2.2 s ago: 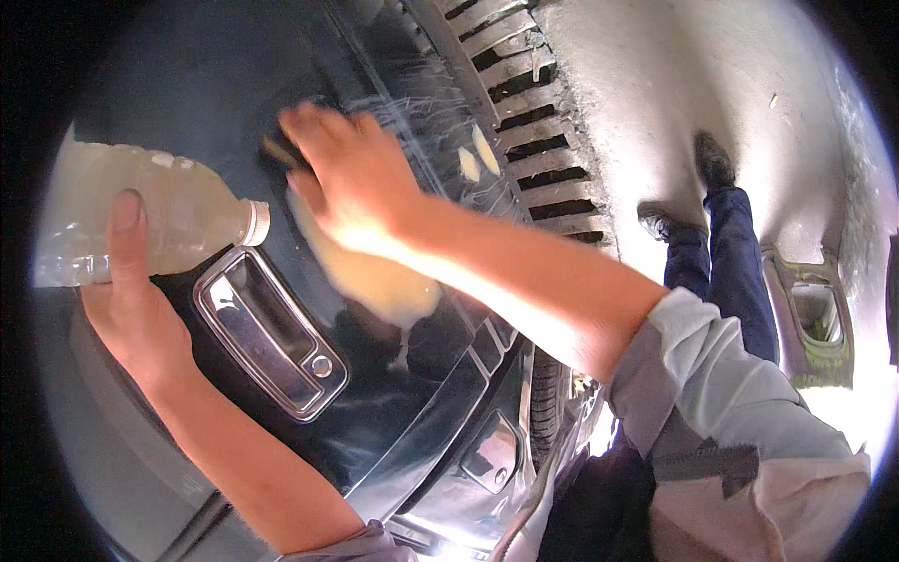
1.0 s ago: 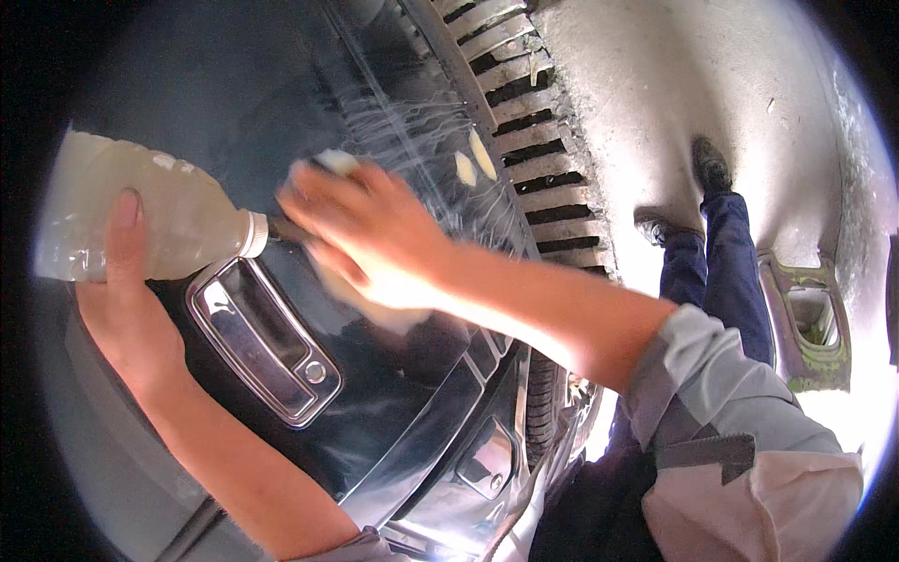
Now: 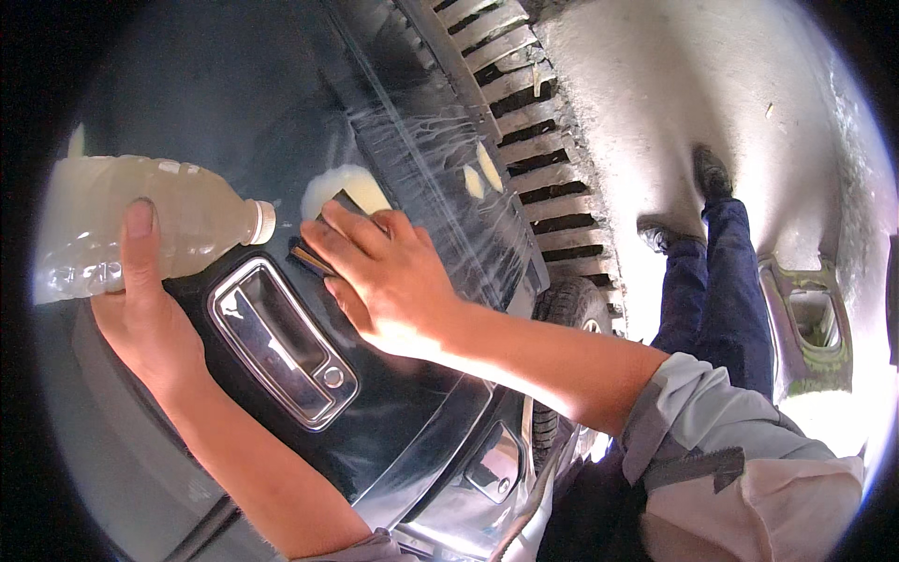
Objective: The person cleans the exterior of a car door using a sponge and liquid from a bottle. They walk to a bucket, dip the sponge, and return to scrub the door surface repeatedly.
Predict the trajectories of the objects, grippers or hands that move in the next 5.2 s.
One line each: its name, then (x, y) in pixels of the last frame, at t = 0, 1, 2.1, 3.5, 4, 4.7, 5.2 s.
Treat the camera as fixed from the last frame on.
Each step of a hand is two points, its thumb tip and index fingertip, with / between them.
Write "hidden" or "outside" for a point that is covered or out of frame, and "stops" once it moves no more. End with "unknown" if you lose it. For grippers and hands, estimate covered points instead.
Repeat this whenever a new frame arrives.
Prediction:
clear plastic bottle: (146, 225) (146, 222) (146, 222) (143, 231) (153, 222) (176, 202) (173, 225)
dark sandpaper with sanding block: (326, 236) (356, 233) (328, 205) (374, 257) (424, 302) (385, 209) (422, 344)
left hand: (143, 201)/(126, 200) (147, 197)/(137, 198) (150, 200)/(137, 200) (146, 207)/(135, 204) (153, 202)/(137, 201) (155, 200)/(137, 200) (161, 199)/(147, 200)
right hand: (334, 266)/(307, 211) (361, 253)/(347, 192) (338, 224)/(335, 163) (379, 279)/(370, 219) (420, 317)/(410, 268) (394, 264)/(382, 213) (428, 360)/(408, 324)

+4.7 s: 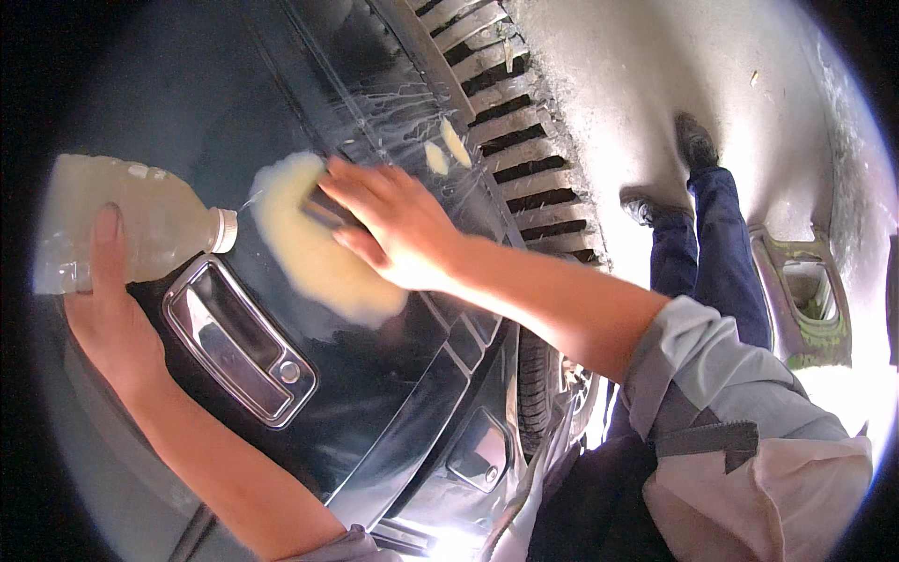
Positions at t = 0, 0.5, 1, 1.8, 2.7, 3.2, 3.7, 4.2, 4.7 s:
clear plastic bottle: (126, 222) (125, 246) (150, 226) (154, 234) (142, 227) (140, 227) (136, 233) (144, 300) (483, 411)
dark sandpaper with sanding block: (332, 201) (384, 339) (378, 322) (364, 314) (298, 183) (329, 236) (367, 273) (520, 324) (528, 334)
left hand: (104, 224)/(94, 226) (109, 222)/(103, 225) (127, 224)/(123, 207) (124, 236)/(125, 214) (117, 228)/(116, 214) (118, 225)/(113, 217) (120, 226)/(112, 220) (209, 312)/(151, 250) (456, 415)/(482, 392)
right hand: (348, 258)/(328, 206) (394, 355)/(365, 320) (377, 345)/(349, 313) (379, 351)/(346, 326) (318, 233)/(304, 181) (344, 263)/(328, 212) (378, 296)/(361, 244) (508, 308)/(491, 274) (540, 263)/(447, 307)

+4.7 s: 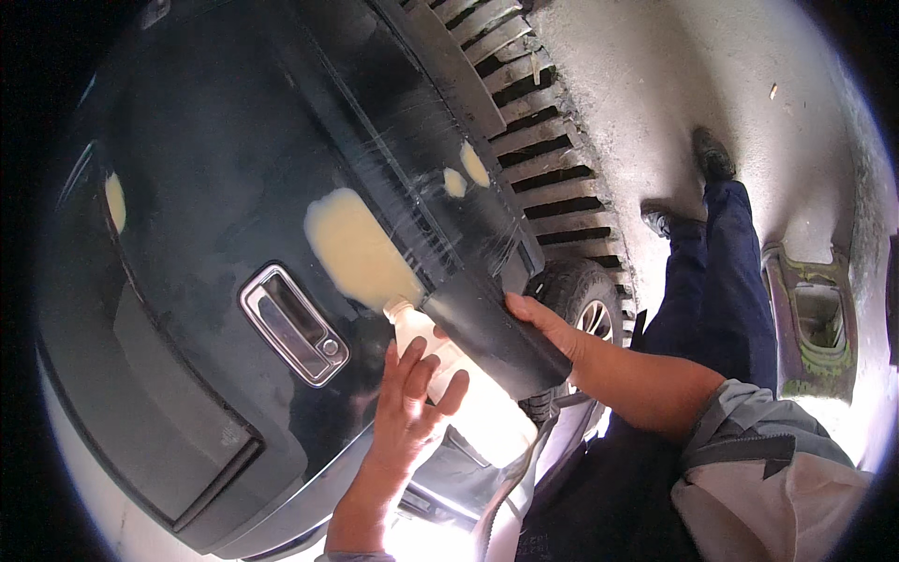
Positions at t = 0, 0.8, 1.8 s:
clear plastic bottle: (461, 386) (505, 390) (516, 393)
dark sandpaper with sanding block: (497, 334) (522, 338) (533, 346)
left hand: (448, 389)/(463, 372) (409, 262)/(377, 211) (431, 294)/(405, 249)
right hand: (507, 285)/(444, 309) (515, 318)/(472, 325) (528, 312)/(488, 341)

